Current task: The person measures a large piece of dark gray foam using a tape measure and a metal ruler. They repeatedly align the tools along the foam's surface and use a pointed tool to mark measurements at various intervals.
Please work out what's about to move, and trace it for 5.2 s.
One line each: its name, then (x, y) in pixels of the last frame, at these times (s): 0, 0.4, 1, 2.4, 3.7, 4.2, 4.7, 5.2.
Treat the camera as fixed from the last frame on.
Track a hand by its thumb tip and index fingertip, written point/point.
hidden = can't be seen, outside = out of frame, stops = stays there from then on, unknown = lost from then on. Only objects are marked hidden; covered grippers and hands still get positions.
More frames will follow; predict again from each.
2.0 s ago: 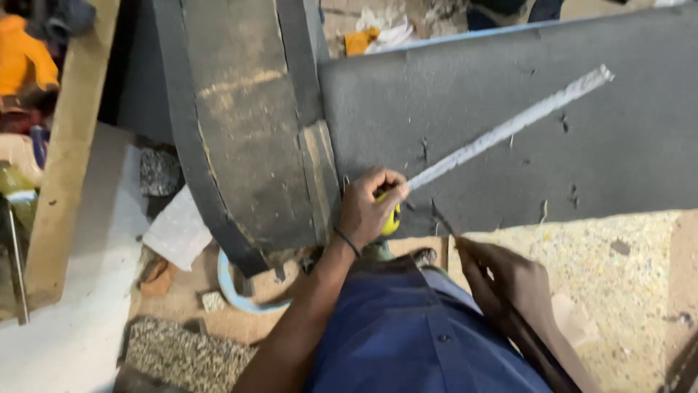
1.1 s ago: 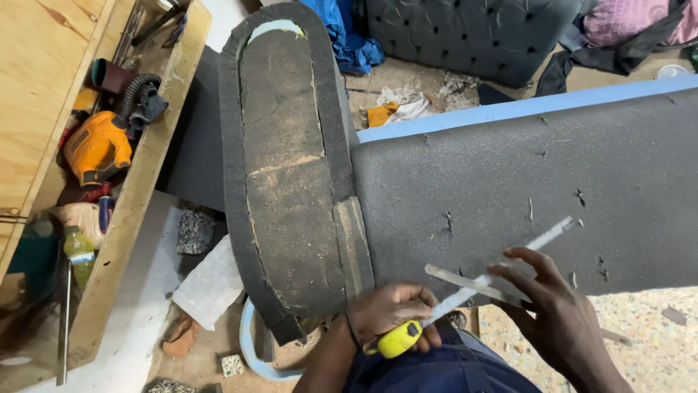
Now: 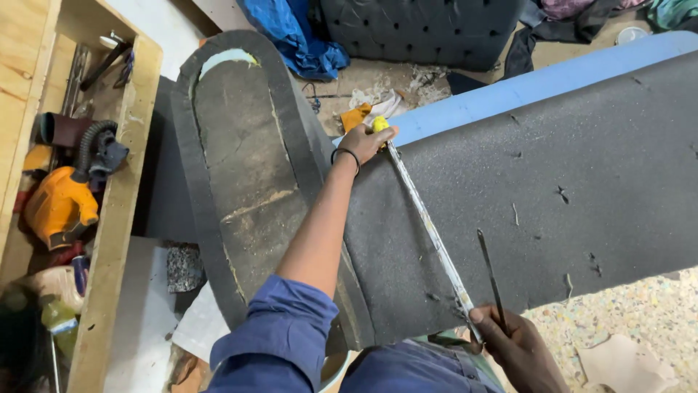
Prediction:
thin metal hacksaw blade: (496, 297) (497, 282) (499, 306) hidden (450, 161) (481, 226) (545, 355) outside
left hand: (396, 128)/(379, 143) (396, 125)/(374, 142) (397, 133)/(369, 115) (446, 273)/(412, 192) (449, 272)/(415, 191) (448, 273)/(414, 193) stops
right hand: (472, 313)/(471, 337) (473, 299)/(474, 334) (476, 316)/(482, 348) (504, 300)/(490, 320) (413, 152)/(411, 150) (446, 202)/(441, 196) (502, 317)/(488, 301) (538, 389)/(523, 367)

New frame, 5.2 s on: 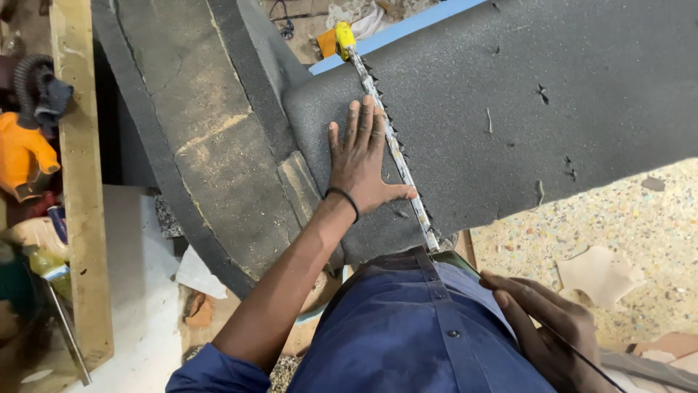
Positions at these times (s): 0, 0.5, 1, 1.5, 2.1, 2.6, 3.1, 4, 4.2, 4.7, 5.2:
yellow tape measure: (345, 38) (345, 31) (345, 33) (344, 29) outside outside outside outside outside outside outside
thin metal hacksaw blade: (534, 322) (478, 261) (441, 221) (473, 219) (541, 195) (670, 175) (673, 169) (656, 161) (664, 161) (653, 168) (618, 169)
left hand: (417, 196)/(377, 107) (418, 193)/(381, 104) (426, 189)/(382, 105) (359, 35)/(325, 19) (388, 3)/(387, 6) outside outside outside outside (526, 32)/outside (523, 54)/outside
right hand: (499, 296)/(487, 277) (478, 261)/(478, 261) (429, 238)/(452, 244) (446, 246)/(454, 242) (508, 222)/(507, 217) (620, 189)/(609, 177) (625, 179)/(611, 176) (610, 182)/(599, 180) (618, 178)/(606, 174) (611, 179)/(598, 176) (585, 186)/(581, 188)

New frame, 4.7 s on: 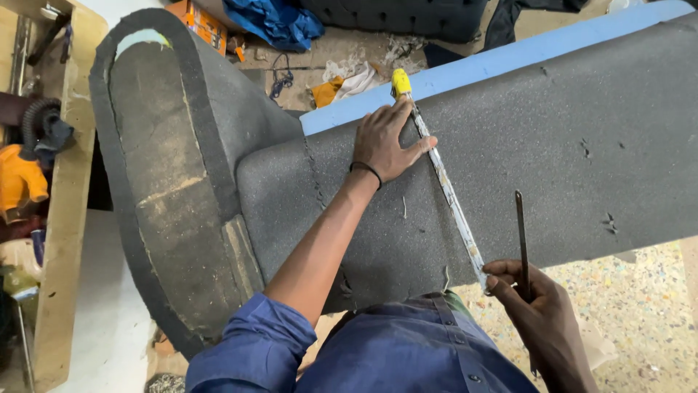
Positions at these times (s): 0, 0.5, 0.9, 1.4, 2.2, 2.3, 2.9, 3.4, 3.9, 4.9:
thin metal hacksaw blade: (525, 275) (507, 268) (516, 270) (507, 270) (566, 219) (576, 210) (565, 175) (497, 115) (485, 130) (533, 287)
left hand: (435, 140)/(413, 101) (438, 155)/(416, 105) (436, 159)/(415, 108) (439, 159)/(416, 107) (475, 256)/(438, 160) (477, 256)/(437, 161) (477, 254)/(439, 159) (483, 258)/(441, 164) (483, 260)/(442, 167) (476, 259)/(442, 160)
right hand: (491, 280)/(485, 274) (479, 280)/(477, 281) (483, 279)/(488, 282) (481, 277)/(486, 284) (500, 267)/(497, 276) (547, 225)/(516, 246) (510, 175)/(498, 189) (462, 108)/(454, 99) (456, 121)/(447, 117) (524, 284)/(511, 263)

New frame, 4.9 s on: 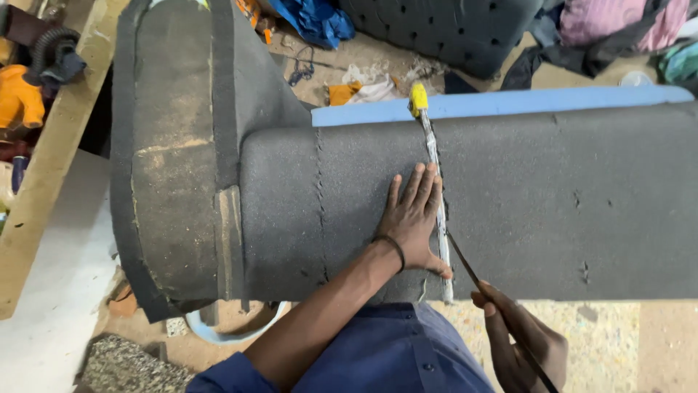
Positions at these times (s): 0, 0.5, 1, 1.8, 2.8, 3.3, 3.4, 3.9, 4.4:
yellow tape measure: (418, 98) (421, 99) (422, 94) (429, 101) (556, 76) (558, 83) stops
thin metal hacksaw blade: (499, 311) (505, 365) (533, 313) (448, 252) (643, 333) (675, 302) (670, 305) (651, 310) (616, 300)
left hand: (451, 278)/(440, 176) (453, 278)/(442, 176) (455, 272)/(443, 174) (437, 136)/(425, 133) (556, 89)/(534, 86) (537, 92)/(507, 99) (533, 94)/(507, 102) (533, 101)/(523, 74) (567, 176)/(552, 123)
right hand: (492, 306)/(484, 285) (502, 370)/(493, 347) (497, 324)/(496, 335) (431, 276)/(457, 270) (596, 314)/(580, 305) (639, 312)/(615, 301) (635, 312)/(613, 302) (619, 317)/(604, 307) (587, 309)/(590, 313)

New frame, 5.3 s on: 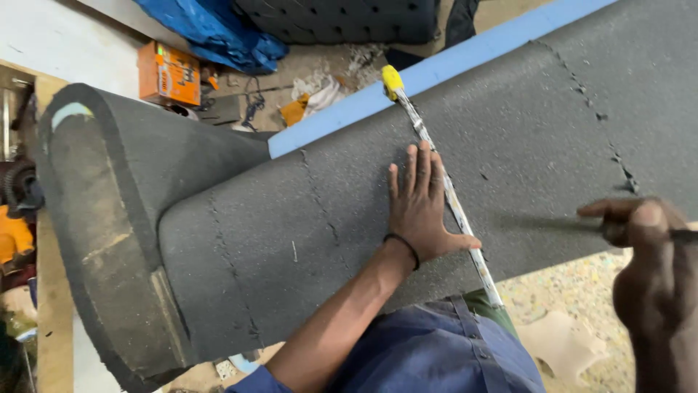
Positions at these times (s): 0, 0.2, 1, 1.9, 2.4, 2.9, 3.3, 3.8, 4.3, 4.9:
thin metal hacksaw blade: (605, 229) (581, 163) (453, 134) (546, 311) (559, 366) (561, 385) (526, 324) (494, 268) (515, 269) (519, 276)
left hand: (482, 246)/(436, 153) (481, 246)/(435, 153) (485, 247)/(436, 153) (478, 249)/(434, 156) (473, 246)/(431, 155) (474, 247)/(430, 155) (476, 245)/(431, 153) (475, 247)/(436, 155) (438, 145)/(415, 128) (401, 81)/(375, 81)
right hand: (645, 206)/(585, 212) (570, 150)/(545, 144) (431, 122)/(423, 111) (514, 277)/(501, 248) (533, 343)/(524, 306) outside/(548, 359) (539, 318)/(536, 309) (480, 285)/(498, 280) (483, 291)/(494, 284) (488, 298)/(491, 289)

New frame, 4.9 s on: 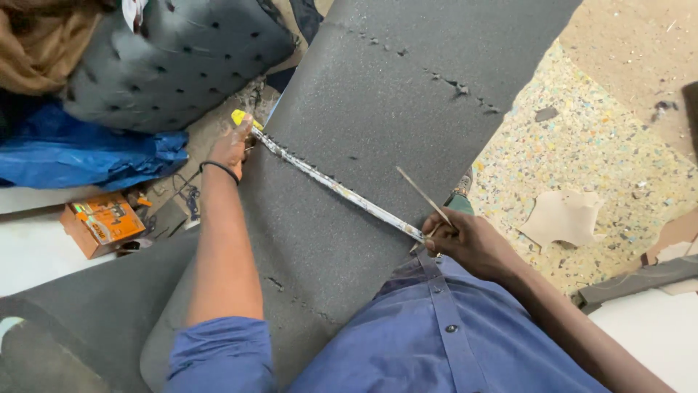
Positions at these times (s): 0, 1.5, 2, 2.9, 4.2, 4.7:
yellow tape measure: (244, 120) outside outside outside outside outside
thin metal hacksaw blade: (440, 212) (654, 59) outside outside outside outside
left hand: (257, 114)/(243, 125) outside outside outside outside outside
right hand: (427, 247)/(426, 237) (612, 93)/(606, 93) (641, 4)/(630, 9) outside outside outside

